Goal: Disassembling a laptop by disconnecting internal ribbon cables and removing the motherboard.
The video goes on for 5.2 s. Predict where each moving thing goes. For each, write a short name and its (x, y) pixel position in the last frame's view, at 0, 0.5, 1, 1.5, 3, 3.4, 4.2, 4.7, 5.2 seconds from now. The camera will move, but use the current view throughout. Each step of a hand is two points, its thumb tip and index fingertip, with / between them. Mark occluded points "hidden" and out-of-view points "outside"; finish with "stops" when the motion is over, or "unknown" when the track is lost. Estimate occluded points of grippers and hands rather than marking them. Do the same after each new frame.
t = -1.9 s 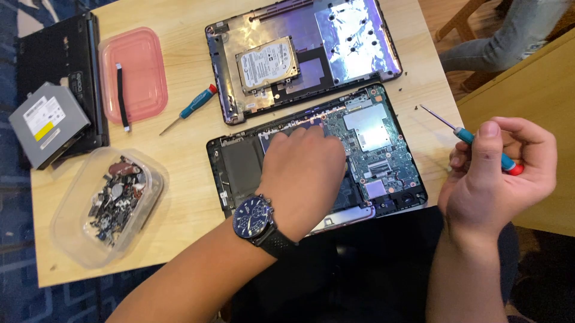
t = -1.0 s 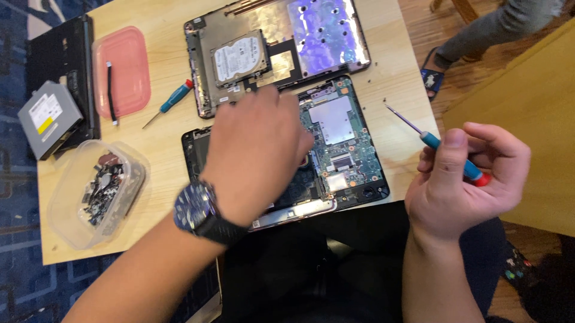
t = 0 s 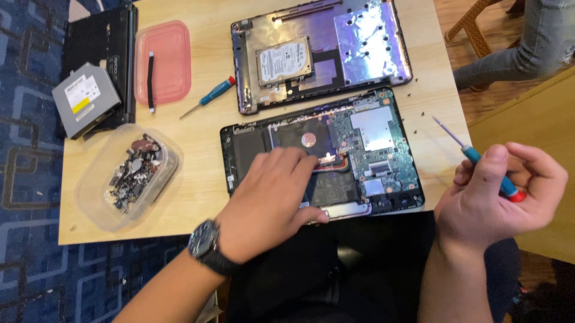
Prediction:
teal screwdriver with red cap: (475, 158) (477, 156) (466, 156) (441, 166) (400, 178) (392, 177) (375, 175) (378, 177) (383, 179)
black L-shaped laptop battery: (292, 179) (268, 161) (184, 63) (174, 63) stops
left hand: (327, 220)/(313, 168) (294, 194)/(291, 136) (195, 87)/(198, 44) (282, 105)/(282, 65) (315, 129)/(319, 118) (314, 130)/(317, 117) (312, 126)/(313, 112) stops
right hand: (504, 147)/(511, 154) (502, 145)/(507, 151) (492, 147)/(493, 153) (418, 148)/(444, 158) (381, 182)/(406, 182) (365, 184)/(378, 186) (372, 183)/(364, 159) (386, 207)/(358, 151) (382, 187)/(379, 156)

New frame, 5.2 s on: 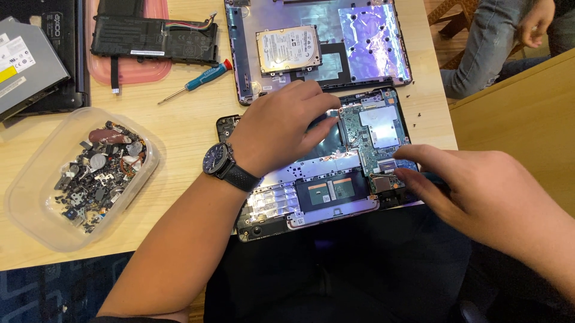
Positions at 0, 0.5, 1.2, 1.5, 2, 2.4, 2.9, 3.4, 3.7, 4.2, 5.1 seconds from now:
teal screwdriver with red cap: (406, 175) (411, 178) (410, 183) (409, 185) (406, 187) (402, 186) (402, 189) (402, 189) (403, 190) (402, 190) (412, 173)
left hand: (332, 120)/(334, 108) (308, 88)/(321, 70) (361, 146)/(358, 131) (361, 137)/(352, 138) (332, 92)/(328, 86) (318, 126)/(306, 134) (409, 87)/(410, 103) (409, 62)/(412, 79) (412, 67)/(416, 86) (404, 107)/(404, 113) (317, 71)/(317, 61)
right hand: (406, 183)/(400, 153) (418, 193)/(390, 157) (418, 201)/(402, 176) (419, 203)/(403, 178) (418, 204)/(402, 179) (416, 206)/(403, 185) (414, 214)/(403, 192) (414, 213)/(402, 189) (415, 212)/(402, 189) (416, 211)/(405, 189) (407, 182)/(402, 176)

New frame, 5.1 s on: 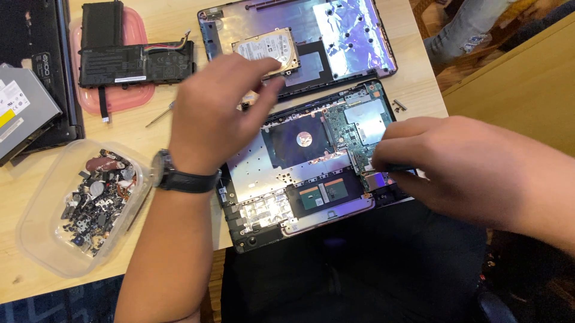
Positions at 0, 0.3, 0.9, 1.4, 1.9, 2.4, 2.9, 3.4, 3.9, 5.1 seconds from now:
teal screwdriver with red cap: (400, 169) (418, 162) (436, 132) (438, 127) (443, 130) (419, 153) (460, 175) (465, 175) (460, 177) (439, 172)
left hand: (282, 79)/(281, 69) (345, 186)/(351, 149) (249, 80)/(250, 76) (267, 75)/(265, 74) (310, 64)/(321, 43) (300, 106)/(295, 104) (320, 126)/(312, 130) stops
right hand: (395, 179)/(390, 173) (402, 174)/(400, 163) (420, 128)/(433, 124) (430, 123)/(442, 121) (435, 124)/(443, 124) (391, 156)/(407, 159) (432, 171)/(456, 178) (435, 172)/(466, 183) (434, 174)/(462, 185) (426, 183)/(436, 180)

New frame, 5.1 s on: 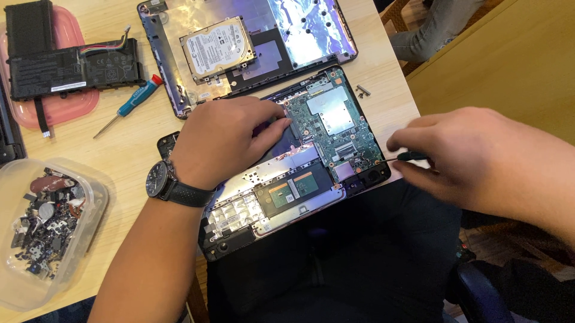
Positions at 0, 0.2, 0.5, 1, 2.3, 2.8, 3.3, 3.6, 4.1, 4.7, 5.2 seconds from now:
teal screwdriver with red cap: (409, 156) (409, 155) (396, 162) (407, 159) (421, 157) (418, 161) (420, 160) (424, 147) (413, 168) (341, 83) (333, 67)
left hand: (284, 122)/(280, 121) (285, 120)/(281, 118) (283, 120)/(278, 121) (284, 119)/(279, 117) (280, 119)/(275, 117) (281, 118)/(276, 116) (282, 119)/(278, 116) (283, 120)/(276, 118) (279, 115)/(273, 112) (228, 76)/(229, 81) (249, 97)/(247, 96)
right hand: (397, 169)/(406, 165) (400, 165)/(403, 160) (416, 165)/(392, 169) (414, 167)/(371, 145) (399, 159)/(403, 143) (417, 171)/(388, 144) (421, 164)/(399, 144) (435, 156)/(417, 138) (385, 162)/(380, 154) (322, 87)/(327, 90) (341, 79)/(347, 57)

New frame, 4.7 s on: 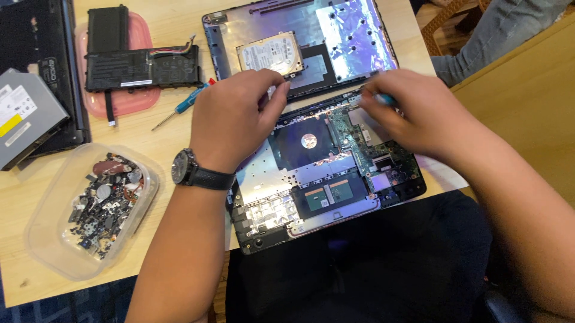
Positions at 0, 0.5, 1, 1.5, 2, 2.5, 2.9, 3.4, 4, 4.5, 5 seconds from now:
teal screwdriver with red cap: (384, 100) (381, 85) (458, 173) (442, 158) (420, 140) (425, 140) (421, 138) (418, 144) (425, 143) (465, 122) (365, 87)
left hand: (283, 86)/(282, 90) (298, 106)/(295, 105) (311, 116)/(306, 115) (314, 117)/(308, 116) (312, 114)/(308, 116) (310, 115)/(306, 116) (308, 116)/(306, 114) (310, 117)/(308, 117) (314, 118)/(313, 114) (314, 115)/(311, 111) (312, 89)/(311, 85)
right hand: (365, 102)/(368, 105) (388, 96)/(395, 76) (431, 155)/(457, 176) (415, 148)/(444, 166) (417, 154)/(397, 143) (416, 155)/(384, 122) (411, 150)/(384, 124) (393, 155)/(407, 116) (427, 158)/(392, 121) (441, 114)/(447, 104) (353, 81)/(356, 82)

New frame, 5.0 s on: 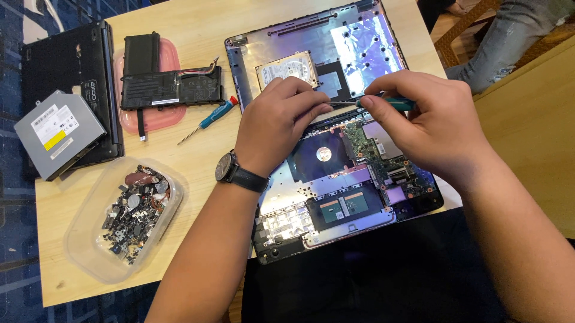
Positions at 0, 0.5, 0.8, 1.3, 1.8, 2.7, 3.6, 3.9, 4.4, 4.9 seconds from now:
teal screwdriver with red cap: (377, 103) (478, 134) (479, 146) (476, 142) (476, 141) (447, 134) (449, 132) (453, 132) stops
left hand: (327, 105)/(326, 101) (305, 100)/(306, 81) (307, 101)/(305, 85) (307, 101)/(305, 85) (307, 100)/(305, 84) (307, 103)/(307, 88) stops
right hand: (366, 98)/(369, 98) (441, 127)/(473, 135) (447, 140)/(476, 151) (444, 138)/(476, 148) (441, 138)/(472, 148) (438, 139)/(425, 143) (428, 144)/(424, 108) (466, 137)/(419, 116) (420, 129)/(456, 116) (440, 140)/(428, 112)

